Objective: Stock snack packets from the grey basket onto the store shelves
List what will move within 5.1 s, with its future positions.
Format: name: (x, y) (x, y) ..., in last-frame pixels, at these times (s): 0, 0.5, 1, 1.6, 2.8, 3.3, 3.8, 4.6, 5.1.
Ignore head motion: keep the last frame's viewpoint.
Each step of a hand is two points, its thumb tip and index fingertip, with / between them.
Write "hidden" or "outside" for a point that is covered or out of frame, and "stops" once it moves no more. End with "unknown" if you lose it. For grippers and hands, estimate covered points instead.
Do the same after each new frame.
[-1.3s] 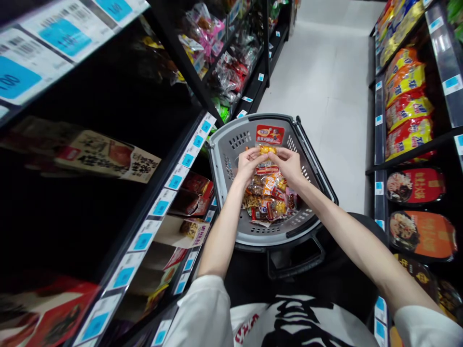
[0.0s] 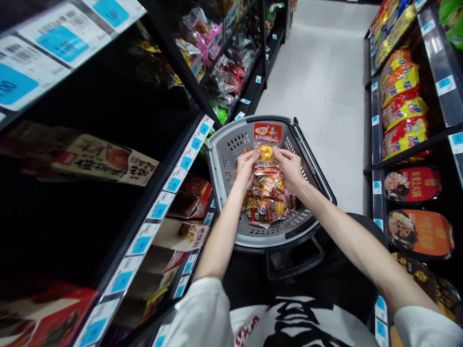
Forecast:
clear snack packet with red header and yellow contents: (266, 150) (266, 150) (265, 151) (264, 150) (264, 150) (260, 154) (266, 156) (276, 155) (276, 155)
left hand: (261, 150)/(263, 153) (258, 147)/(262, 152) (258, 147)/(261, 152) (257, 147)/(260, 151) (258, 147)/(261, 151) (264, 151)/(264, 146) (260, 148)/(268, 154) (276, 160)/(276, 157) (275, 160)/(273, 151)
right hand: (272, 147)/(271, 151) (271, 147)/(269, 150) (270, 147)/(269, 151) (269, 147)/(268, 151) (269, 146)/(269, 152) (274, 139)/(268, 146) (269, 145)/(275, 151) (286, 138)/(281, 147) (286, 138)/(281, 148)

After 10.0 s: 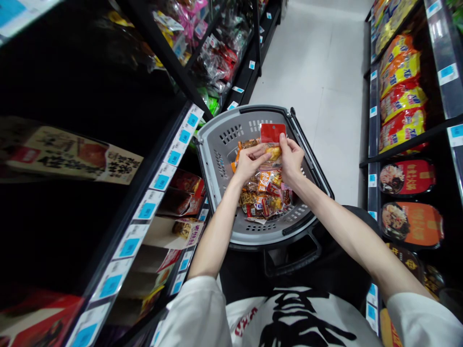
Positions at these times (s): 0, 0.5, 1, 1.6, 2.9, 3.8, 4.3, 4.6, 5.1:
clear snack packet with red header and yellow contents: (273, 150) (273, 150) (273, 150) (273, 150) (273, 151) (269, 148) (265, 145) (267, 140) (254, 153)
right hand: (280, 132)/(278, 144) (280, 132)/(278, 143) (280, 132)/(278, 143) (282, 131)/(279, 144) (281, 132)/(279, 144) (270, 143)/(275, 140) (265, 140)/(268, 141) (268, 139)/(276, 133) (258, 152)/(247, 144)

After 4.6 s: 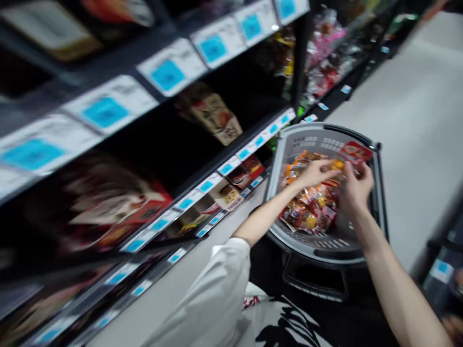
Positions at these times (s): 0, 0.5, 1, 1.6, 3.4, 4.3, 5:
clear snack packet with red header and yellow contents: (340, 164) (326, 169) (284, 208) (45, 245) hidden hidden hidden
left hand: (340, 172)/(338, 167) (322, 160)/(332, 149) (276, 205)/(290, 198) (48, 257)/(49, 246) unknown
right hand: (345, 164)/(352, 161) (332, 171)/(326, 159) unknown

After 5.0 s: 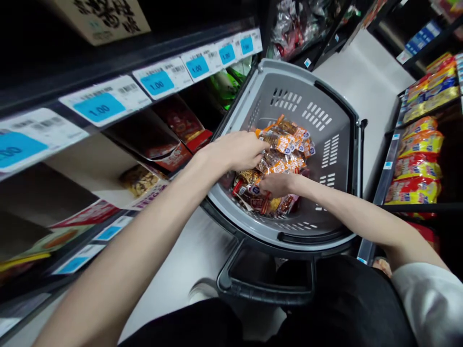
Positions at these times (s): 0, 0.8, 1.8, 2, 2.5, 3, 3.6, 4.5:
clear snack packet with red header and yellow contents: hidden (279, 108) (286, 116) (285, 117) (286, 121) (286, 125) (287, 129) (287, 125)
left hand: (261, 155)/(266, 156) (271, 115)/(260, 77) (280, 118)/(274, 117) (281, 119)/(272, 120) (276, 131)/(269, 117) (279, 130)/(271, 120) (281, 136)/(272, 125) (280, 134)/(273, 120)
right hand: (270, 191)/(267, 195) (295, 122)/(312, 113) (283, 124)/(279, 122) (286, 119)/(280, 126) (288, 119)/(283, 128) (280, 132)/(280, 120) (277, 134)/(278, 122) (283, 127)/(283, 118)

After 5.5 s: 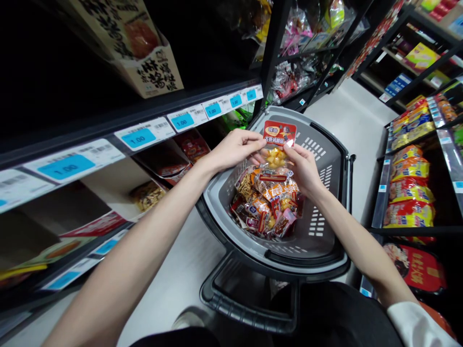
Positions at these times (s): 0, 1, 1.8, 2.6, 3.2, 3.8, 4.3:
clear snack packet with red header and yellow contents: (276, 151) (266, 154) (269, 146) (269, 147) (268, 148) (265, 149) (233, 142)
left hand: (273, 145)/(267, 152) (275, 155)/(273, 141) (270, 139)/(269, 134) (262, 122)/(255, 142) (263, 123)/(258, 142) (265, 127)/(264, 141) (257, 117)/(263, 141)
right hand: (282, 144)/(279, 152) (273, 154)/(279, 145) (275, 153)/(278, 152) (275, 153)/(277, 152) (274, 154)/(275, 155) (270, 157)/(272, 157) (269, 156)/(269, 149)

